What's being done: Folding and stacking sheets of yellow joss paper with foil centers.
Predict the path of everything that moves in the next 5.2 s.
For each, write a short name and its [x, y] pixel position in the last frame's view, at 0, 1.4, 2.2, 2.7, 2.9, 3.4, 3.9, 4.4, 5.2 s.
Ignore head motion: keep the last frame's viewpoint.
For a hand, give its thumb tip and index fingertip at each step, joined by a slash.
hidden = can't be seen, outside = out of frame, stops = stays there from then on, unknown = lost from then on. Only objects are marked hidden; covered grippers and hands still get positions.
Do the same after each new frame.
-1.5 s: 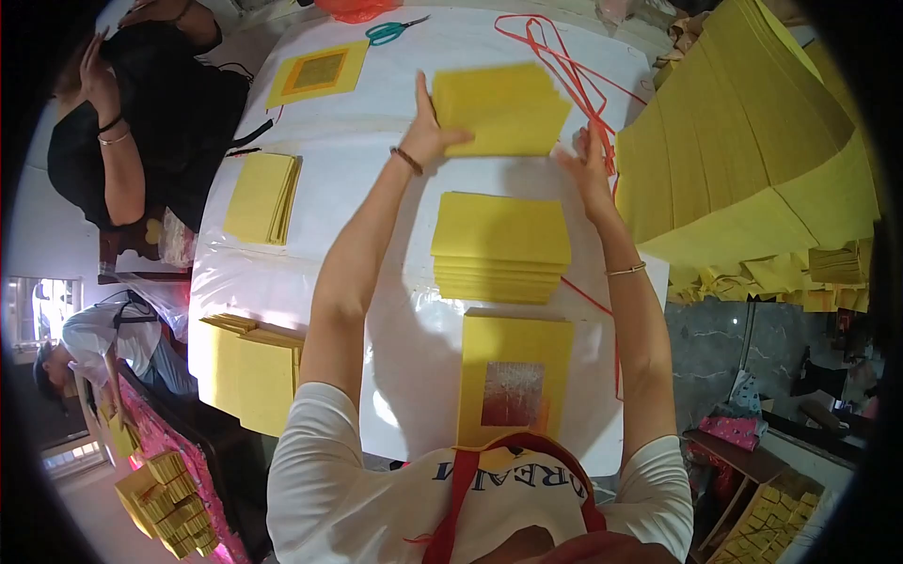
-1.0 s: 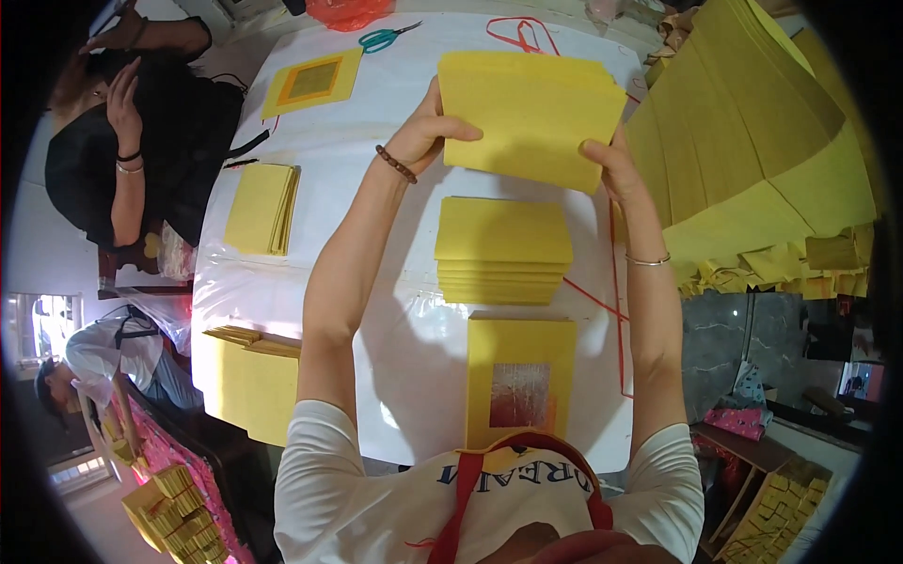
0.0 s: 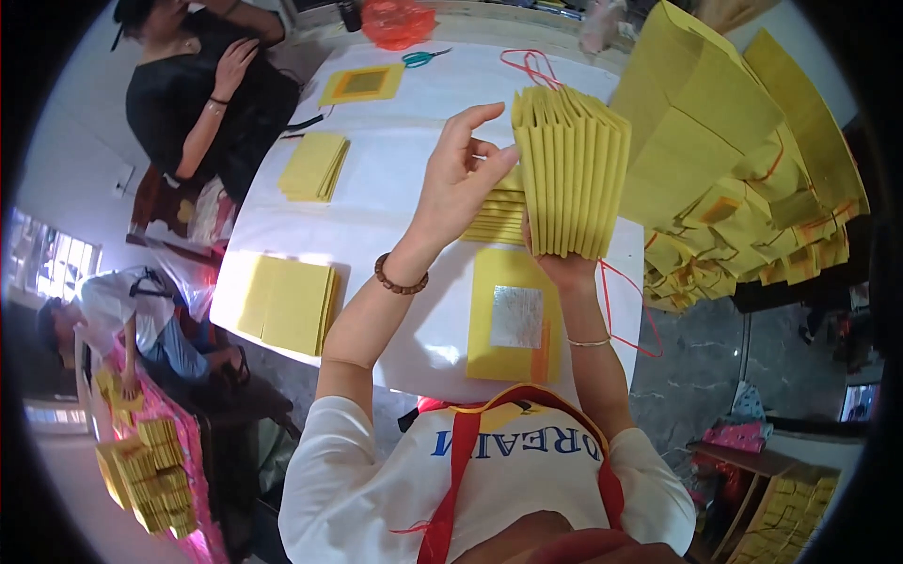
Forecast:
stack of folded yellow joss paper: [570, 172] [524, 211] [519, 213] [528, 90] [521, 94] [512, 131] [534, 101] [518, 122] [518, 122]
left hand: [510, 154]/[498, 110] [488, 192]/[467, 172] [505, 193]/[461, 178] [494, 114]/[446, 42] [492, 118]/[448, 56] [495, 141]/[490, 119] [510, 94]/[499, 78] [492, 127]/[510, 85] [502, 152]/[491, 103]
right hand: [593, 202]/[557, 184] [562, 232]/[525, 217] [557, 231]/[525, 219] [573, 101]/[590, 64] [553, 111]/[574, 67] [540, 144]/[547, 126] [568, 117]/[568, 107] [514, 148]/[530, 115] [518, 150]/[521, 130]

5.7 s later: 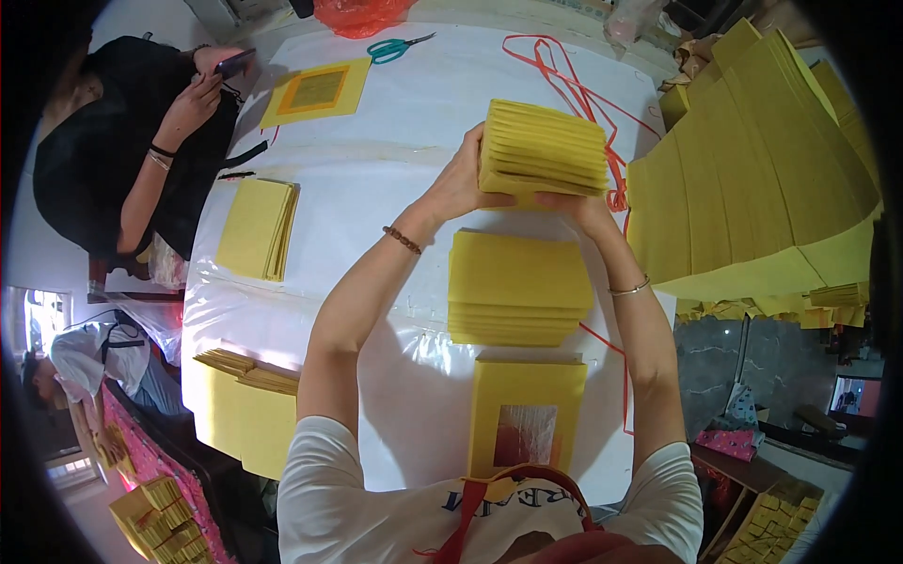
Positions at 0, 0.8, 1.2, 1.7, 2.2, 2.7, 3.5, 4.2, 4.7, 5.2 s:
stack of folded yellow joss paper: [543, 151] [539, 158] [538, 159] [523, 168] [520, 172] [530, 170] [576, 173] [571, 170] [564, 179] [575, 228]
left hand: [514, 203]/[494, 129] [505, 169]/[481, 56] [484, 156]/[470, 97] [492, 200]/[467, 133] [508, 197]/[482, 114] [504, 194]/[489, 131] [533, 151]/[478, 127] [533, 144]/[485, 115] [514, 137]/[461, 110] [478, 287]/[469, 258]
right hand: [534, 197]/[538, 158] [562, 179]/[562, 95] [565, 197]/[596, 118] [546, 197]/[562, 144] [552, 193]/[554, 103] [537, 209]/[559, 130] [581, 166]/[559, 162] [612, 164]/[597, 162] [626, 177]/[630, 178] [559, 290]/[568, 261]

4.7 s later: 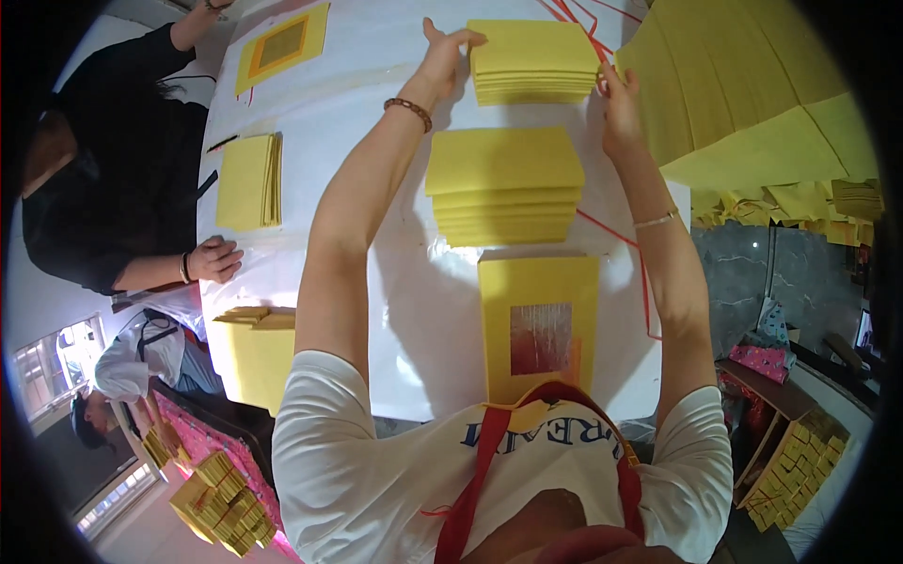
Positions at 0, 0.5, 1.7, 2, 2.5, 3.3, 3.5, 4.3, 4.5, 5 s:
stack of folded yellow joss paper: [504, 185] [506, 191] [499, 178] [504, 173] [510, 149] [492, 170] [492, 158] [498, 148] [510, 150] [476, 141]
left hand: [485, 38]/[430, 25] [471, 188]/[457, 160] [463, 207]/[437, 134] [471, 212]/[438, 132] [551, 212]/[443, 129] [489, 214]/[440, 127] [494, 211]/[448, 131] [496, 180]/[456, 134] [503, 191]/[464, 138] [502, 179]/[504, 142]
right hand: [613, 62]/[622, 68] [555, 180]/[565, 154] [533, 206]/[547, 127] [536, 200]/[540, 147] [566, 175]/[537, 149] [508, 225]/[519, 117] [510, 220]/[523, 115] [565, 103]/[537, 79] [545, 184]/[557, 82] [544, 226]/[575, 134]

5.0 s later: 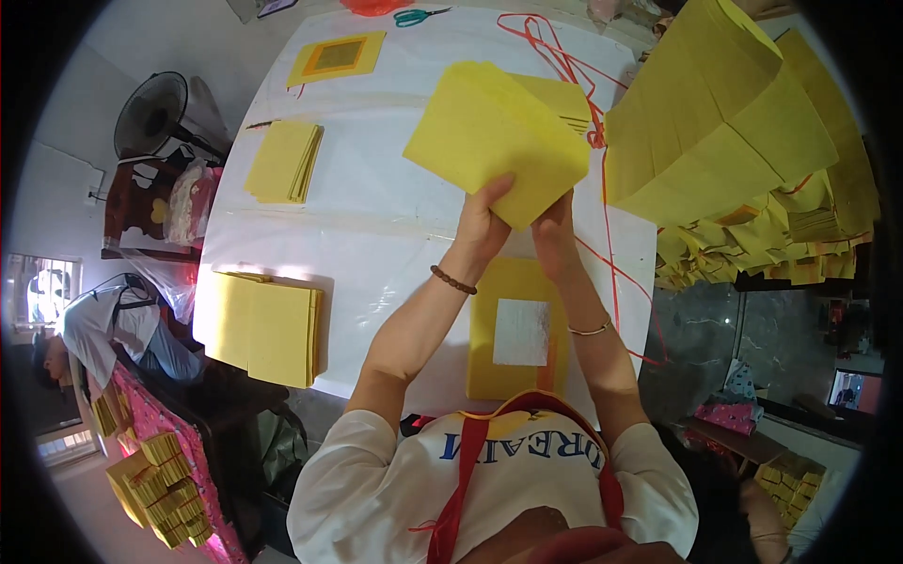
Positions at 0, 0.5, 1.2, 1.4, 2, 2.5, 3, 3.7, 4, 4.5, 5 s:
stack of folded yellow joss paper: [495, 144] [535, 153] [512, 174] [509, 177] [530, 143] [526, 168] [508, 172] [515, 167] stops
left hand: [507, 180]/[510, 158] [506, 200]/[430, 102] [491, 206]/[481, 155] [493, 210]/[482, 155] [463, 169]/[466, 128] [506, 184]/[482, 146] [490, 169]/[446, 145] [497, 161]/[450, 135] [495, 149]/[444, 136] [476, 170]/[474, 146] [506, 176]/[519, 157]
right hand: [535, 215]/[563, 159] [571, 178]/[587, 134] [513, 221]/[548, 143] [509, 206]/[542, 147] [557, 151]/[542, 138] [567, 187]/[569, 186] [541, 184]/[541, 192] [555, 174]/[547, 189] [566, 166]/[554, 180] [609, 305]/[609, 294] [602, 322]/[602, 315]

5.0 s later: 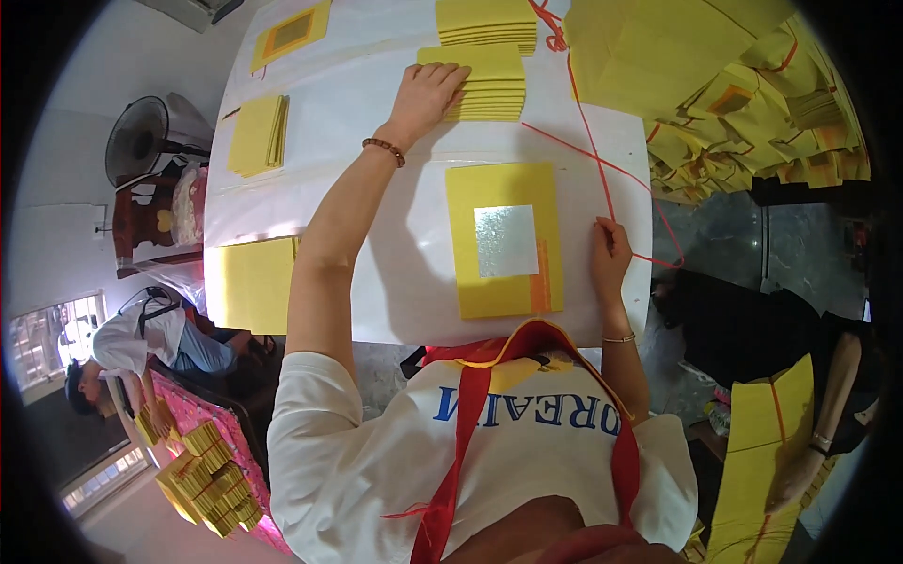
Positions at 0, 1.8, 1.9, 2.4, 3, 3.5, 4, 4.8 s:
left hand: [460, 92]/[468, 71] [462, 108]/[467, 82] [462, 109]/[467, 83] [464, 116]/[474, 81] [470, 102]/[471, 70] [453, 187]/[431, 159] [472, 259]/[446, 231] [502, 301]/[500, 290]
right hand: [599, 227]/[598, 220] [594, 226]/[595, 218] [595, 227]/[596, 219] [595, 227]/[596, 219] [594, 224]/[595, 217] [596, 226]/[596, 217] [557, 246]/[560, 221] [554, 254]/[548, 251]

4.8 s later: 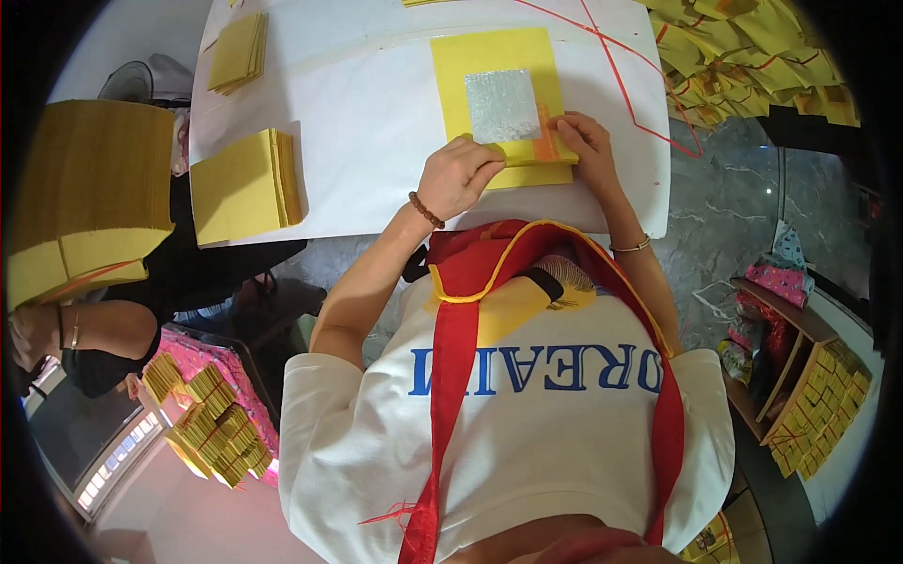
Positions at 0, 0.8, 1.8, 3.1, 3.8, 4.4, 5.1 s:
left hand: [502, 169]/[500, 158] [492, 160]/[491, 160] [490, 182]/[491, 153] [470, 114]/[468, 120] [515, 132]/[515, 91] [499, 130]/[500, 87] [502, 158]/[509, 117]
right hand: [559, 125]/[552, 124] [569, 118]/[553, 123] [557, 149]/[558, 135] [553, 120]/[558, 98] [532, 122]/[540, 100] [495, 140]/[500, 98] [549, 106]/[553, 72]

